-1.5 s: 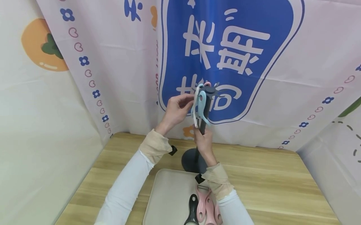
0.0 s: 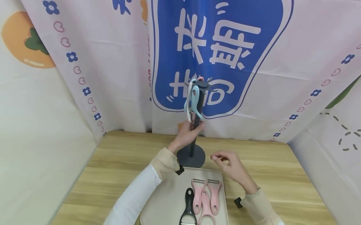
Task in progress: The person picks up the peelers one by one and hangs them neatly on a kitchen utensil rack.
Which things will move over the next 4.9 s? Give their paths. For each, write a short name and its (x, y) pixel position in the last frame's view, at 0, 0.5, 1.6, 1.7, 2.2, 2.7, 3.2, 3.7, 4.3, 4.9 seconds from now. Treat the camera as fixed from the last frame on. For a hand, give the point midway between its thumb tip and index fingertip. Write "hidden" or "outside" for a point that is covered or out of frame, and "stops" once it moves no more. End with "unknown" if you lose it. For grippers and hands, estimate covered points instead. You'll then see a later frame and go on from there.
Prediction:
pink peeler: (214, 196) (214, 199) (212, 193) (211, 191) (210, 177) (210, 158) (212, 135) (212, 117) (210, 108) (205, 104)
left hand: (199, 125) (197, 131) stops
right hand: (206, 157) (209, 193) (210, 190) (210, 189) (207, 179) (206, 158) (208, 138) (207, 120) (206, 111) (201, 106)

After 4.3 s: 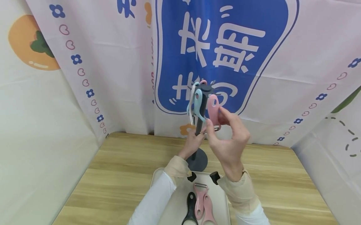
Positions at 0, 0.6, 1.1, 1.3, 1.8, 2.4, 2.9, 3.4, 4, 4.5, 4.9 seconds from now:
pink peeler: (213, 111) (209, 107) stops
pink peeler: (208, 211) (208, 211) (208, 211) (208, 211) (208, 211) (208, 211) (208, 211) (208, 211) (208, 211) (207, 204) (208, 203)
right hand: (209, 114) (204, 109) (203, 108) (201, 108) (201, 109) (203, 125) (204, 154) (199, 180) (202, 203) (200, 202) (203, 205)

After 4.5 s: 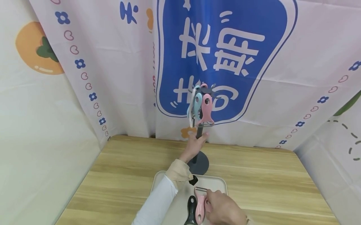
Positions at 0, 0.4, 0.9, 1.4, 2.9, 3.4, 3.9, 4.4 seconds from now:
pink peeler: (208, 207) (209, 207) (212, 203) (215, 199) (223, 153) (223, 136) (224, 123) (224, 111)
right hand: (201, 205) (204, 208) (208, 205) (207, 198) (216, 148) (217, 132) (219, 120) (219, 110)

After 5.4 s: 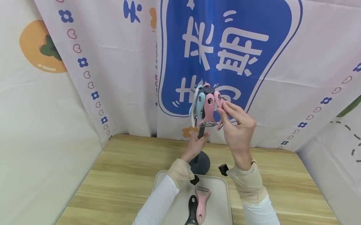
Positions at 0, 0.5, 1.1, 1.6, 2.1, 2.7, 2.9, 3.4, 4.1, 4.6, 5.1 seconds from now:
pink peeler: (202, 204) (202, 204) (202, 204) (202, 204) (202, 204) (201, 207) (201, 207) (202, 207) (207, 208) (210, 201) (212, 186)
right hand: (215, 106) (213, 107) (214, 111) (217, 136) (204, 169) (195, 201) (195, 203) (196, 203) (200, 203) (205, 199) (207, 187)

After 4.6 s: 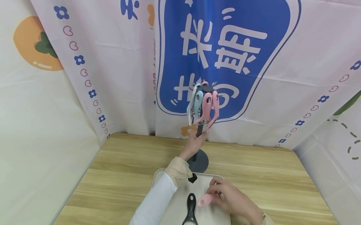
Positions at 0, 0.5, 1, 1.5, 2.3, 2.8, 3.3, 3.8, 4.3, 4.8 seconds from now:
pink peeler: (208, 199) (210, 185) (222, 158) (227, 139) (232, 108) (227, 102) (223, 101) (221, 103) stops
right hand: (204, 197) (205, 185) (217, 160) (223, 139) (229, 111) (225, 104) (220, 103) (218, 104) (218, 105) (219, 107)

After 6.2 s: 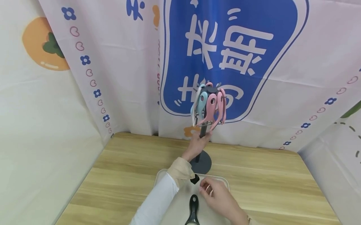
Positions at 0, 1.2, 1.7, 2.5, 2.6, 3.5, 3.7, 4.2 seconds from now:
black peeler: (193, 211) (195, 203) (198, 199) (212, 186) (214, 184) (228, 155) (231, 145) (232, 125)
right hand: (193, 188) (190, 204) (193, 200) (207, 189) (209, 187) (222, 156) (224, 147) (225, 127)

